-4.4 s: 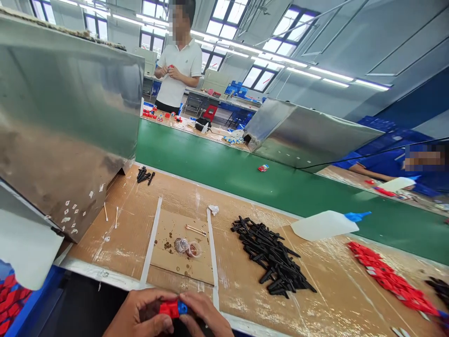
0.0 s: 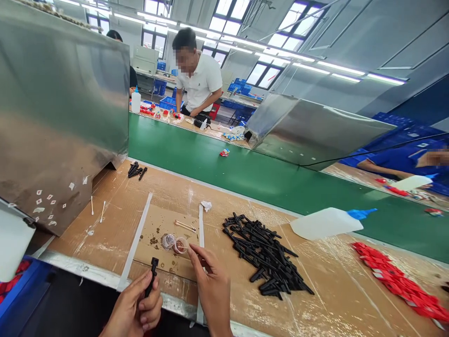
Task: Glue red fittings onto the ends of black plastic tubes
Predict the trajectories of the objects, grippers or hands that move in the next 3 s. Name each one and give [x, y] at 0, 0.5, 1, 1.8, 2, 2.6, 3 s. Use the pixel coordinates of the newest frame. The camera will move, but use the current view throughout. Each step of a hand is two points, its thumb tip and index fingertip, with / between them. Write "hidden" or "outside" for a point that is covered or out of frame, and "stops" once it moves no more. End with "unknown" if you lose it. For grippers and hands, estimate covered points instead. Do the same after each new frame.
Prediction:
wooden cotton swab: [184, 247] [185, 243] [190, 245] [176, 265] stops
left hand: [151, 272]/[157, 288] [159, 268]/[163, 285] stops
right hand: [190, 252]/[188, 246] [191, 248]/[189, 242] [199, 250]/[198, 244] [185, 274]/[186, 266] [181, 273]/[181, 266] stops

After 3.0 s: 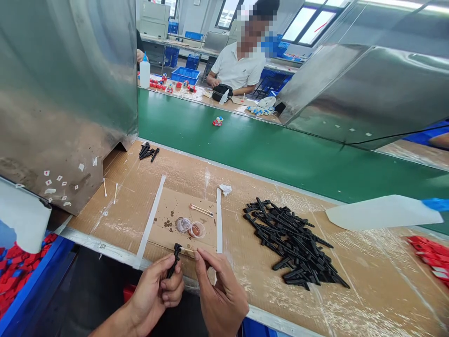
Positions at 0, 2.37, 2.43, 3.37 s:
black plastic tube: [173, 260] hidden hidden [192, 311]

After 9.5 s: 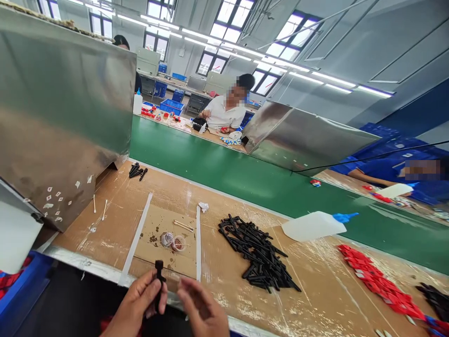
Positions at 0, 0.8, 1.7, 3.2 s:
wooden cotton swab: hidden [187, 243] [168, 256] [168, 259]
black plastic tube: [159, 285] [155, 266] [155, 267] [156, 269]
left hand: [161, 279]/[165, 290] [156, 262]/[157, 275] stops

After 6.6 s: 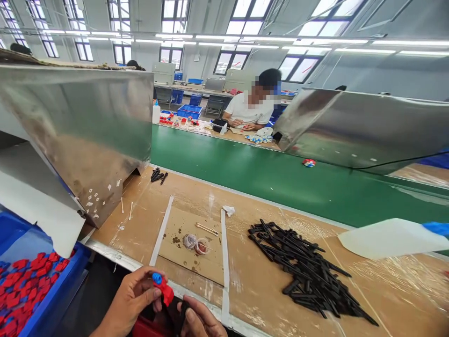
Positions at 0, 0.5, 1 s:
left hand: [162, 289]/[164, 278] [165, 303]/[169, 287] [166, 291]/[170, 289]

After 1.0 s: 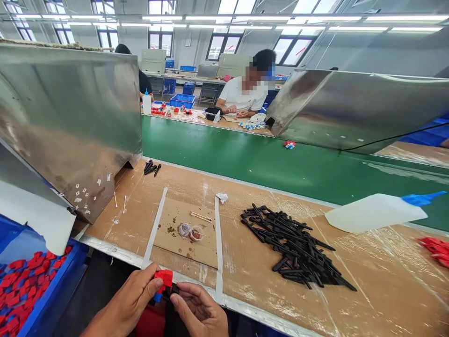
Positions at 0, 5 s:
right hand: [174, 296]/[175, 288] outside

